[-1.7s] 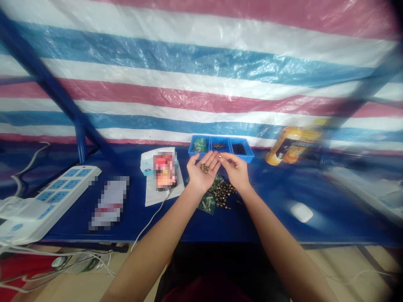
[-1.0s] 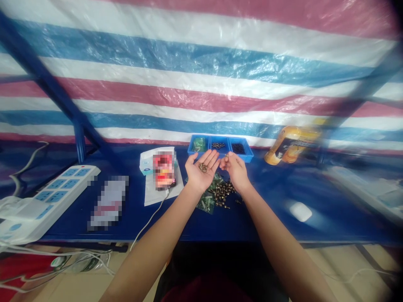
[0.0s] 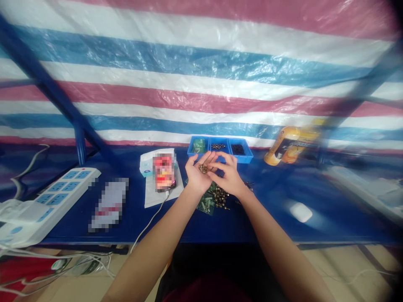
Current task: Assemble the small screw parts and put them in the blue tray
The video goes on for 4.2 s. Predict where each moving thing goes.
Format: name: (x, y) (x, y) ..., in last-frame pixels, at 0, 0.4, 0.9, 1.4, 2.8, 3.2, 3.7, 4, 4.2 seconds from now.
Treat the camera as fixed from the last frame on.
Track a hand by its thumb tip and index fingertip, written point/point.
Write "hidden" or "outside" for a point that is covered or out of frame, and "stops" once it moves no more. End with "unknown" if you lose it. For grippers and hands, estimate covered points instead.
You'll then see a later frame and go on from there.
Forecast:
right hand: (211, 172)/(208, 167) (210, 173)/(208, 170) (213, 170)/(212, 169) (218, 165)/(218, 163) (219, 162)/(218, 168) (223, 159)/(222, 166) (223, 158)/(223, 155) (209, 174)/(209, 169) (208, 175)/(206, 173)

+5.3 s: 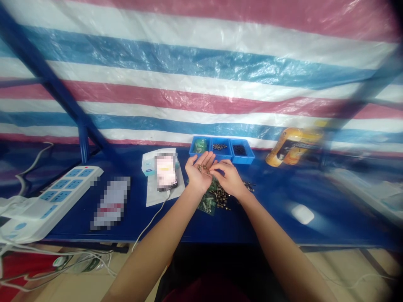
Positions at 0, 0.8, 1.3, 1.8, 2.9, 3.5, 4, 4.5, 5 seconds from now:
left hand: (198, 156)/(206, 151) (198, 156)/(206, 151) (199, 156)/(207, 152) (199, 156)/(208, 152) (201, 156)/(210, 152) stops
right hand: (212, 172)/(208, 173) (210, 174)/(206, 175) (210, 176)/(208, 175) (210, 176)/(208, 176) (209, 174)/(208, 170) (212, 172)/(210, 170) (212, 170)/(213, 170) (214, 173)/(213, 171) (219, 167)/(216, 165)

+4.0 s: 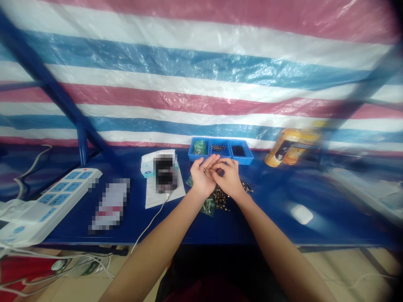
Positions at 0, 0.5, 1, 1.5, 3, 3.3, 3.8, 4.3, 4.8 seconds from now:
small bunch of brass screw parts: (205, 171) (206, 170) (204, 169) (204, 170) (200, 170) (199, 170) stops
left hand: (205, 158)/(214, 154) (204, 158)/(213, 153) (202, 157)/(211, 153) (202, 158)/(212, 154) (199, 157)/(207, 153) (198, 157)/(206, 152) (196, 157)/(203, 152) stops
right hand: (211, 171)/(212, 171) (213, 173)/(212, 172) (218, 168)/(215, 166) (220, 163)/(222, 172) (214, 171)/(215, 175) (213, 172)/(216, 176) (214, 172)/(209, 173) (214, 171)/(211, 172) (213, 173)/(209, 175)

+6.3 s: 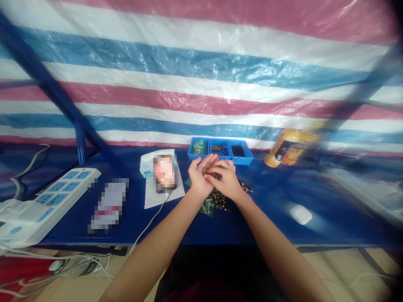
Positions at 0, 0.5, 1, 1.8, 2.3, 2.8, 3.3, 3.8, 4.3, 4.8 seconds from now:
left hand: (202, 157)/(212, 154) (203, 158)/(213, 155) (200, 160)/(208, 156) (203, 159)/(209, 156) (199, 158)/(206, 154) (198, 157)/(205, 153) (200, 157)/(206, 155) (202, 156)/(210, 154) (220, 160)/(218, 160) (220, 159)/(219, 157)
right hand: (206, 176)/(206, 174) (211, 177)/(210, 175) (210, 173)/(209, 172) (210, 173)/(208, 174) (217, 165)/(214, 165) (223, 159)/(223, 165) (210, 172)/(209, 169) (211, 171)/(210, 172) (221, 162)/(220, 163) (221, 161)/(217, 160)

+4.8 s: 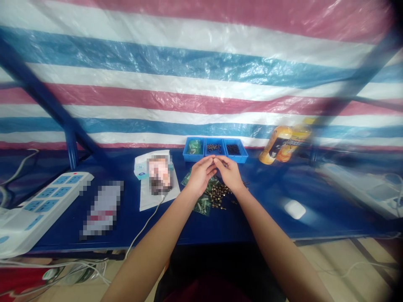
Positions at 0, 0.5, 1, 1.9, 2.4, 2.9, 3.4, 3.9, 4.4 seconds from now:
left hand: (214, 158)/(214, 157) (207, 155)/(211, 159) (204, 155)/(207, 157) (204, 156)/(207, 157) (201, 154)/(205, 158) (207, 157)/(209, 162) stops
right hand: (216, 160)/(213, 159) (217, 159)/(221, 170) (219, 159)/(217, 161) (207, 182)/(205, 183) (219, 169)/(217, 170) (240, 180)/(239, 179) (240, 185)/(237, 179) (231, 198)/(236, 183) (223, 202)/(227, 183)

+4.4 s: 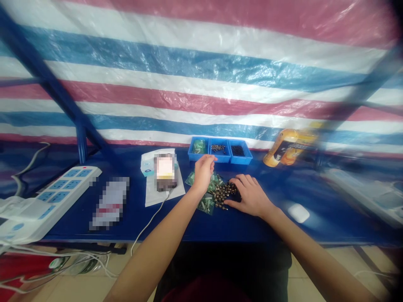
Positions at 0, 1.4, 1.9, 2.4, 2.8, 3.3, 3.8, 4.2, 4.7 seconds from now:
large handful of brass screw parts: (229, 190) (234, 188) (239, 175) (237, 167) (231, 166) (223, 167) (217, 169) (206, 165) (207, 167)
left hand: (215, 156)/(216, 162) (216, 157)/(217, 163) (215, 157)/(217, 163) (215, 157)/(216, 162) (213, 156)/(216, 159) (213, 158)/(218, 160) (214, 159)/(217, 161) (201, 156)/(204, 153) (203, 158)/(207, 155)
right hand: (227, 202)/(230, 183) (231, 186)/(233, 190) (232, 173)/(239, 181) (236, 157)/(239, 160) (232, 159)/(232, 157) (227, 147)/(221, 152) (225, 154)/(219, 156) (209, 172)/(205, 169) (211, 173)/(209, 171)

